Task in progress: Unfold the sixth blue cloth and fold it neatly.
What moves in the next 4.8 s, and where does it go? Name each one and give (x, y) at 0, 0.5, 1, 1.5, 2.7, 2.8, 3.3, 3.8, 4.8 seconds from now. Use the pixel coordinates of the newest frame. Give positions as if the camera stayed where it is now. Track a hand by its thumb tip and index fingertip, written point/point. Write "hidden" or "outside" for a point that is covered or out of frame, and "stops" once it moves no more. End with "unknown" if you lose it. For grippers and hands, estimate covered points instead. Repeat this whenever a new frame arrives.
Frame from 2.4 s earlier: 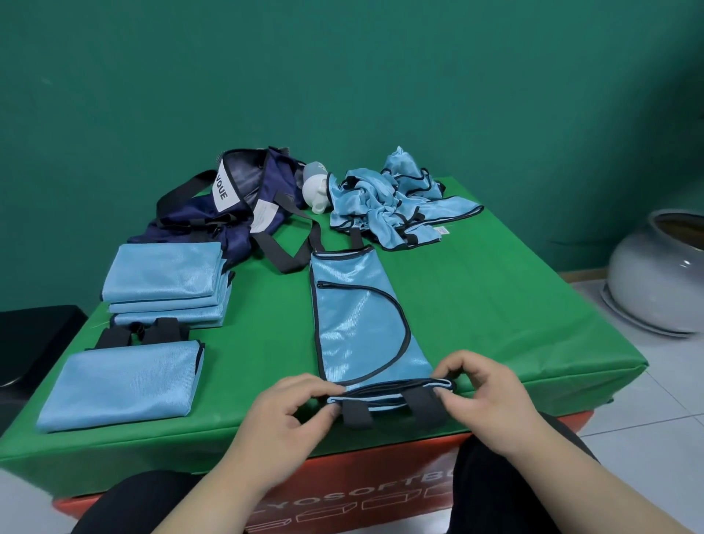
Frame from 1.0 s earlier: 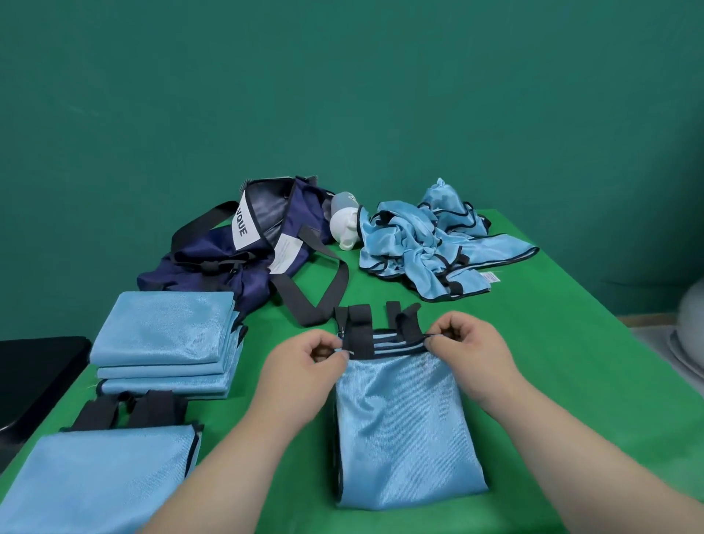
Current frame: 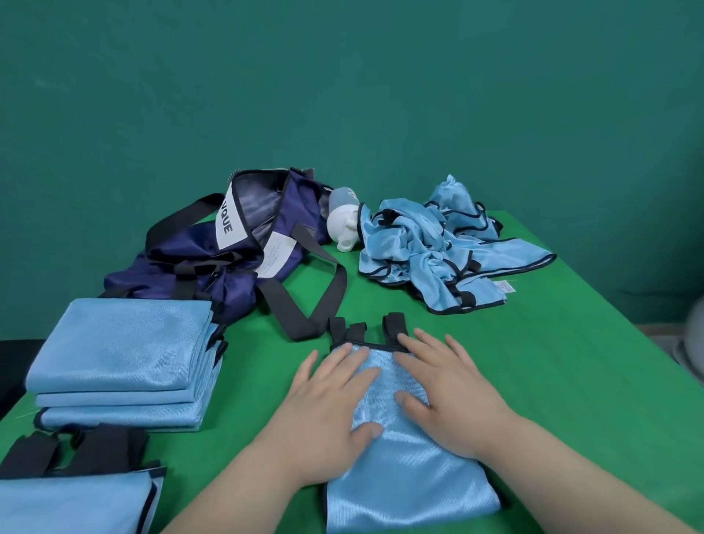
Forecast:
light blue cloth with black trim and straps: (398, 446) (395, 441) (395, 477) (396, 497) (395, 503) (395, 521) (404, 508) (389, 499) (387, 516)
left hand: (382, 420)/(381, 358) (382, 441)/(374, 361) (379, 522)/(379, 396) (330, 472)/(341, 457) outside outside (341, 476)/(347, 452) (350, 467)/(348, 440) (340, 490)/(366, 447)
right hand: (396, 391)/(389, 354) (393, 391)/(387, 343) (392, 438)/(388, 370) (442, 432)/(440, 405) outside outside (456, 451)/(466, 466) (417, 460)/(419, 428) (429, 481)/(410, 431)

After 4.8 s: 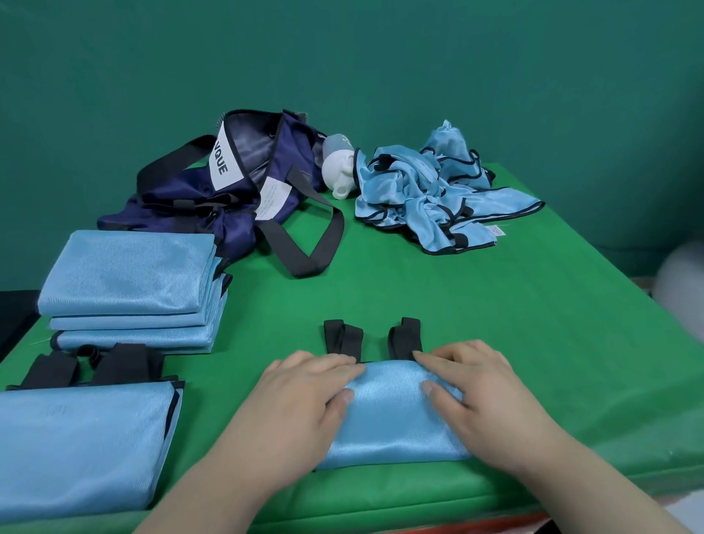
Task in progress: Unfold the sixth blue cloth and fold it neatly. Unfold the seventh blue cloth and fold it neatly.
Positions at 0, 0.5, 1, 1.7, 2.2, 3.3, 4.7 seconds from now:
light blue cloth with black trim and straps: (391, 412) (393, 427) (396, 428) (335, 426) (97, 403) (130, 418) (83, 411)
left hand: (350, 387)/(370, 360) (348, 401)/(368, 373) (349, 401)/(369, 379) (259, 404)/(275, 376) outside (22, 439)/(51, 364) (385, 302)/(375, 268)
right hand: (428, 381)/(409, 349) (427, 388)/(409, 361) (427, 392)/(415, 369) (380, 400)/(383, 389) (105, 375)/(91, 360) (69, 460)/(106, 366) (429, 265)/(433, 234)

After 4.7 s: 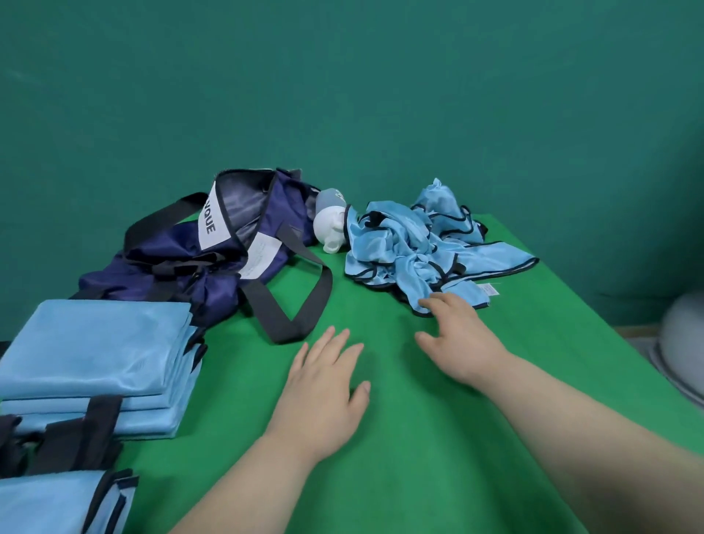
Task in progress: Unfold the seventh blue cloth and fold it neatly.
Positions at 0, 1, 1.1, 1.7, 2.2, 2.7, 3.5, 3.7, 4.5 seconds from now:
light blue cloth with black trim and straps: (442, 269) (432, 268) (433, 268) (440, 273) (441, 402) (441, 434) (446, 424) (442, 439) hidden
left hand: (369, 376)/(361, 335) (351, 340)/(353, 328) (349, 339)/(351, 328) (359, 347)/(355, 321) (348, 455)/(359, 422) (342, 480)/(343, 453) (381, 431)/(389, 431) (378, 400)/(377, 412) unknown
right hand: (418, 331)/(422, 296) (412, 229)/(417, 227) (419, 220)/(420, 224) (446, 235)/(448, 233) (477, 472)/(482, 465) (473, 500)/(461, 507) (526, 399)/(518, 405) (553, 366)/(550, 367) unknown

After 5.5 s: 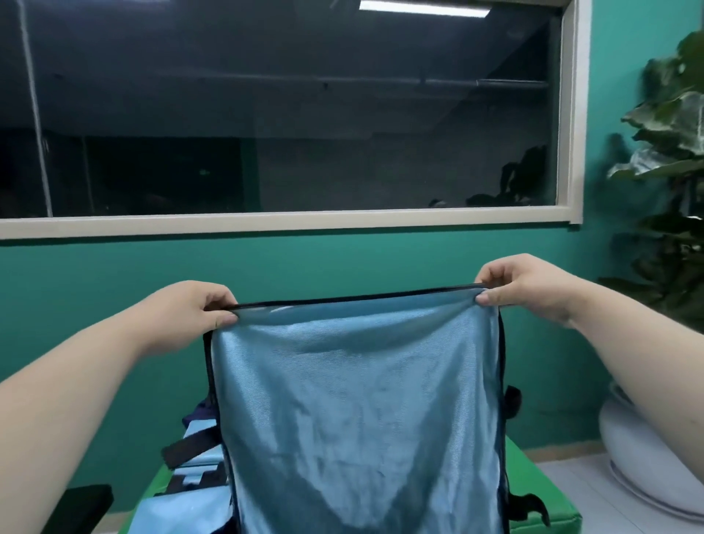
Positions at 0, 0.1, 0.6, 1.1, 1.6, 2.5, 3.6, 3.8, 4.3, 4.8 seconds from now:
light blue cloth with black trim and straps: (357, 418) (359, 419) (363, 426) (362, 434) (372, 437) (351, 291) (396, 506) (393, 500) (381, 486) (364, 483)
left hand: (234, 317)/(233, 324) (232, 315)/(231, 321) (224, 317)/(233, 322) (222, 323)/(230, 330) (262, 352)/(261, 354) (269, 241)/(273, 240) (287, 488)/(287, 490) (290, 467)/(291, 469) (291, 430)/(299, 430) (304, 452)/(302, 453)
right hand: (476, 303)/(479, 298) (474, 308)/(483, 300) (475, 331)/(494, 305) (473, 333)/(481, 320) (458, 339)/(465, 332) (433, 230)/(434, 223) (499, 441)/(500, 431) (475, 432)/(478, 424) (427, 406)/(429, 405) (385, 426)/(384, 421)

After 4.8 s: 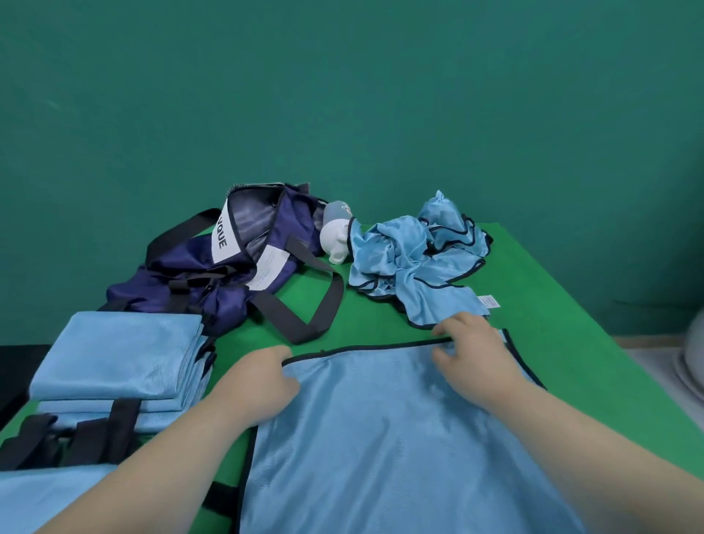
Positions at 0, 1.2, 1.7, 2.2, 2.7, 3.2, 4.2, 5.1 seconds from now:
light blue cloth with black trim and straps: (391, 440) (399, 451) (393, 444) (419, 441) (420, 439) (413, 428) (396, 434) (423, 505)
left hand: (288, 376)/(285, 378) (292, 365)/(296, 346) (296, 368)/(300, 358) (285, 361)/(291, 372) (278, 356)/(295, 356) (273, 349)/(289, 345) (329, 397)/(317, 345) outside
right hand: (435, 345)/(433, 334) (419, 363)/(418, 370) (439, 346)/(433, 346) (499, 350)/(490, 341) (510, 343)/(505, 339) (502, 324)/(501, 322) (448, 366)/(447, 329) (565, 525)/(550, 504)

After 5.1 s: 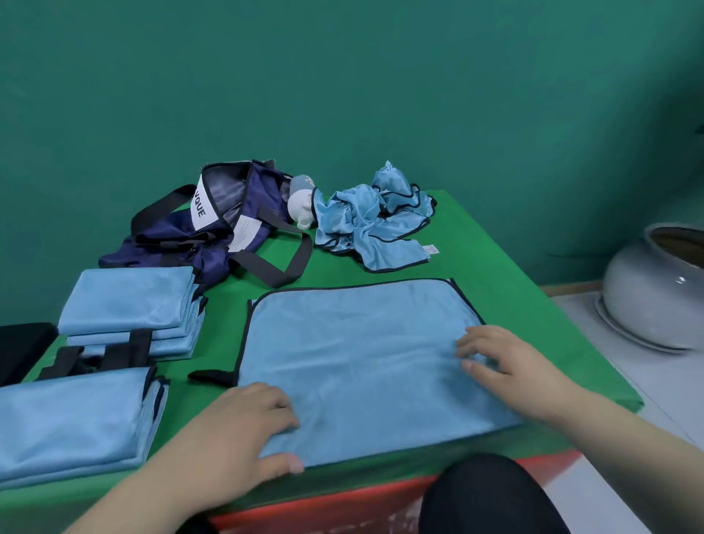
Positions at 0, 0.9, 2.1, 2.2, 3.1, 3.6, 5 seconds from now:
light blue cloth with black trim and straps: (368, 369) (376, 362) (372, 364) (372, 364) (364, 357) (373, 348) (352, 349)
left hand: (306, 468)/(295, 437) (238, 441)/(244, 443) (256, 331)/(260, 308) (268, 331)/(268, 308) (303, 393)/(294, 343) (276, 375)/(272, 339) (244, 369)/(273, 356)
right hand: (458, 367)/(457, 366) (539, 408)/(530, 407) (473, 312)/(470, 296) (460, 309)/(461, 287) (419, 332)/(420, 299) (312, 390)/(310, 364) (285, 377)/(276, 377)

